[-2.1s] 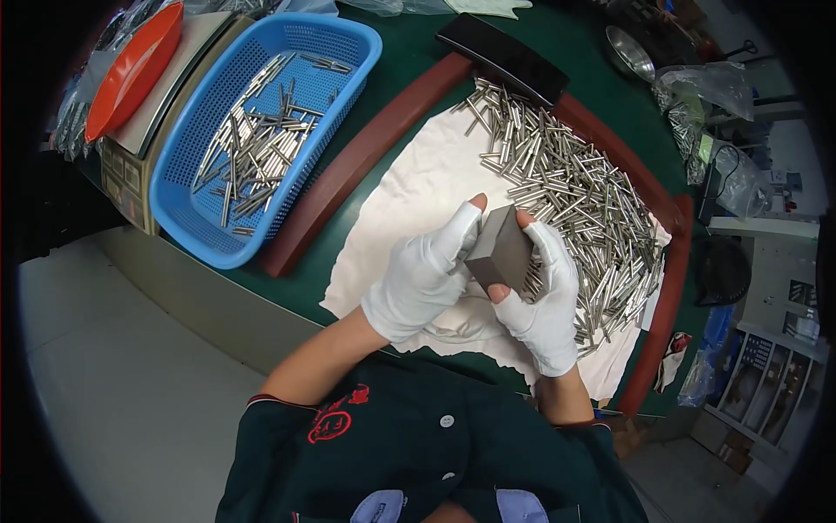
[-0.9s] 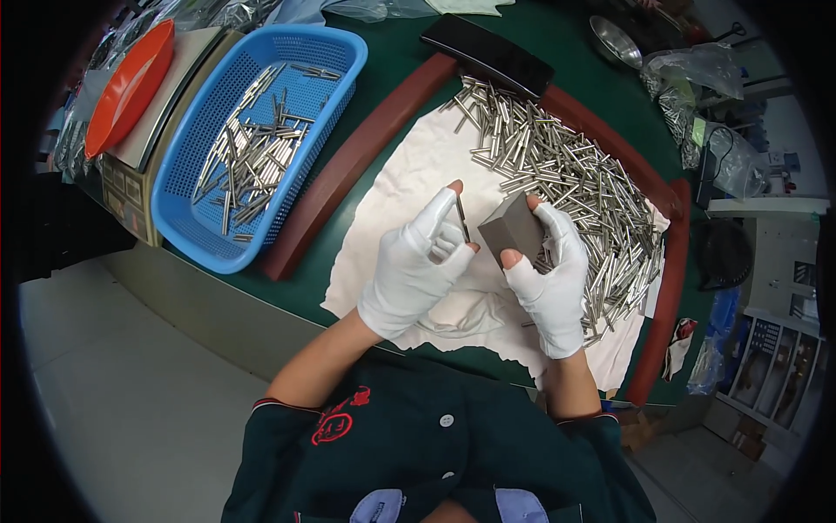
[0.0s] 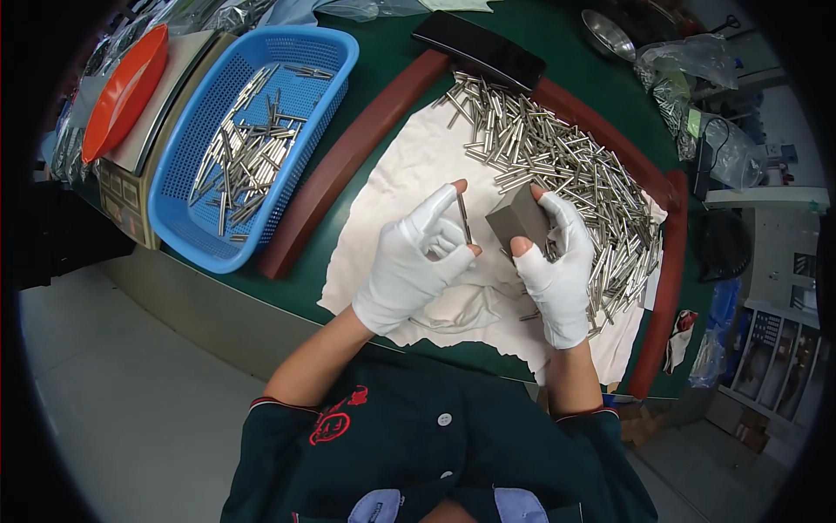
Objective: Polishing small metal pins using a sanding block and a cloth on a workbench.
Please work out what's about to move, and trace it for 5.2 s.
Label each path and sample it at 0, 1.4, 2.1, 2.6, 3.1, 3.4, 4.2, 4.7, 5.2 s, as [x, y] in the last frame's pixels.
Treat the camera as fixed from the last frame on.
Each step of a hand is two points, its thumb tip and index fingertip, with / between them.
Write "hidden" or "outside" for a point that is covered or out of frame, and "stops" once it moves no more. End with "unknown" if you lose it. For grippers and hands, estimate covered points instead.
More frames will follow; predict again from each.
gray sanding block: [519, 222] [517, 224] [498, 233] [512, 224] [512, 221] [502, 231] [510, 225] [506, 232] [515, 225]
left hand: [468, 253]/[457, 183] [463, 259]/[458, 190] [459, 253]/[464, 190] [468, 256]/[460, 187] [469, 257]/[461, 190] [469, 255]/[460, 188] [467, 257]/[471, 192] [463, 253]/[476, 193] [460, 258]/[474, 198]
right hand: [501, 244]/[528, 197] [505, 245]/[528, 200] [481, 260]/[511, 206] [494, 247]/[520, 203] [490, 249]/[521, 203] [483, 256]/[512, 206] [494, 251]/[521, 203] [489, 261]/[514, 205] [498, 255]/[529, 203]

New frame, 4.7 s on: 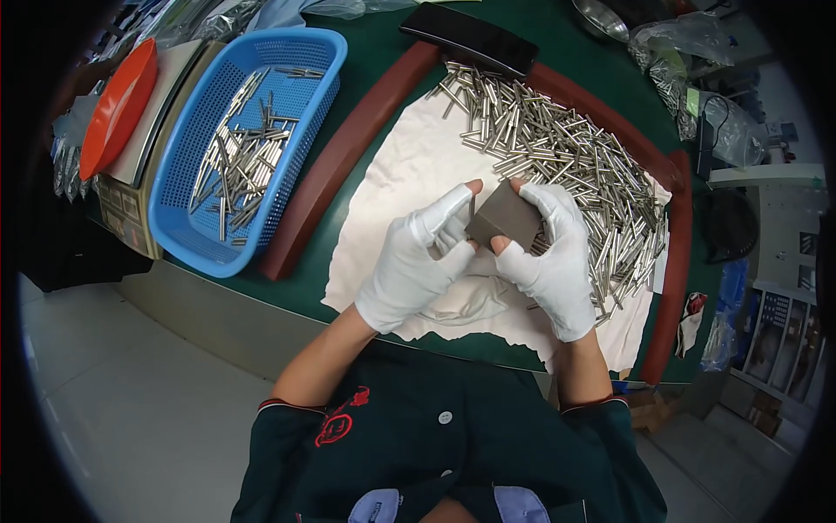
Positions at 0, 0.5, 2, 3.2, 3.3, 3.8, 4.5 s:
gray sanding block: [504, 218] [514, 211] [524, 213] [488, 227] [492, 221] [492, 225] [485, 233]
small metal pin: [472, 214] [470, 217] [473, 211] [457, 224] [455, 223] [455, 225] [451, 229]
left hand: [463, 243]/[471, 181] [460, 248]/[469, 186] [451, 227]/[463, 208] [450, 204]/[447, 210] [449, 206]/[448, 212] [448, 204]/[446, 215] [444, 201]/[447, 219]
right hand: [489, 249]/[511, 191] [498, 243]/[526, 188] [550, 228]/[511, 180] [475, 258]/[500, 192] [479, 255]/[505, 193] [482, 256]/[503, 194] [480, 256]/[491, 202]

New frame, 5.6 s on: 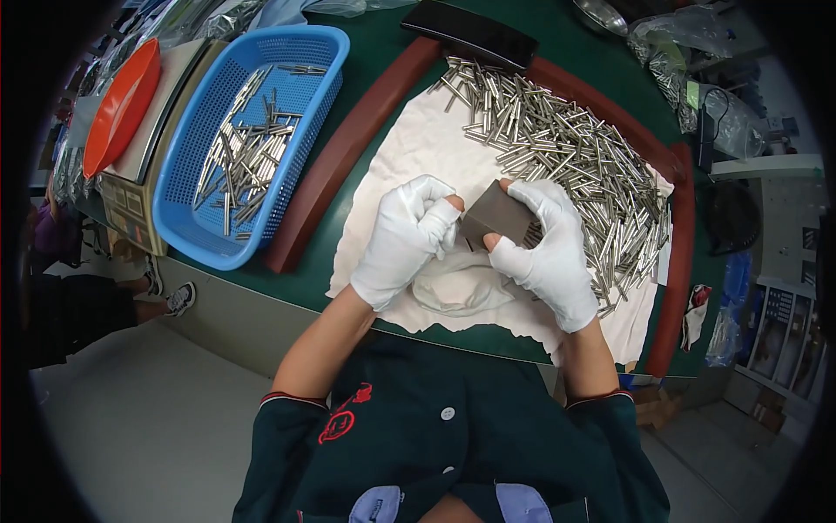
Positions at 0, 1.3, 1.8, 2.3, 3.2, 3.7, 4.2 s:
gray sanding block: [496, 218] [505, 217] [504, 219] [499, 226] [514, 210] [499, 225] [528, 188]
right hand: [483, 250]/[500, 194] [496, 248]/[505, 190] [497, 253]/[512, 190] [490, 258]/[507, 193] [498, 239]/[522, 182] [488, 258]/[501, 194] [514, 218]/[548, 158]

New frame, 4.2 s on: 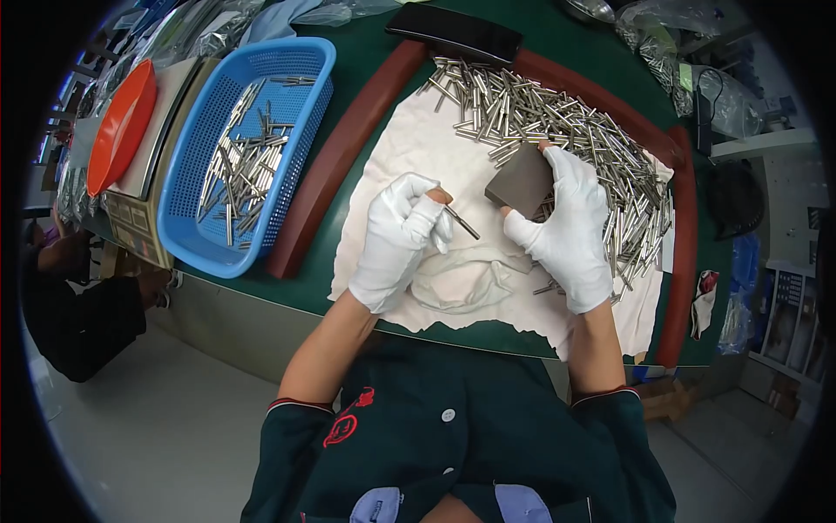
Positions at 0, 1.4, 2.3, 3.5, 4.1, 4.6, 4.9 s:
gray sanding block: [520, 180] [535, 176] [535, 176] [535, 176] [519, 188] [628, 160] [619, 160]
small metal pin: [461, 222] [488, 236] [465, 217] [434, 192] hidden hidden hidden
small white wiping cloth: [464, 280] [486, 259] [513, 220] [479, 276] stops
left hand: [439, 190]/[441, 201] [478, 225]/[472, 227] [436, 201]/[438, 198] [396, 188]/[389, 170] [220, 189]/[213, 173] [441, 188]/[448, 177] [494, 193]/[492, 183]
right hand: [510, 211]/[539, 148] [485, 239]/[488, 260] [526, 194]/[498, 208] [482, 279]/[481, 272] [497, 219]/[540, 152] [603, 170]/[656, 155] [594, 173]/[646, 152]

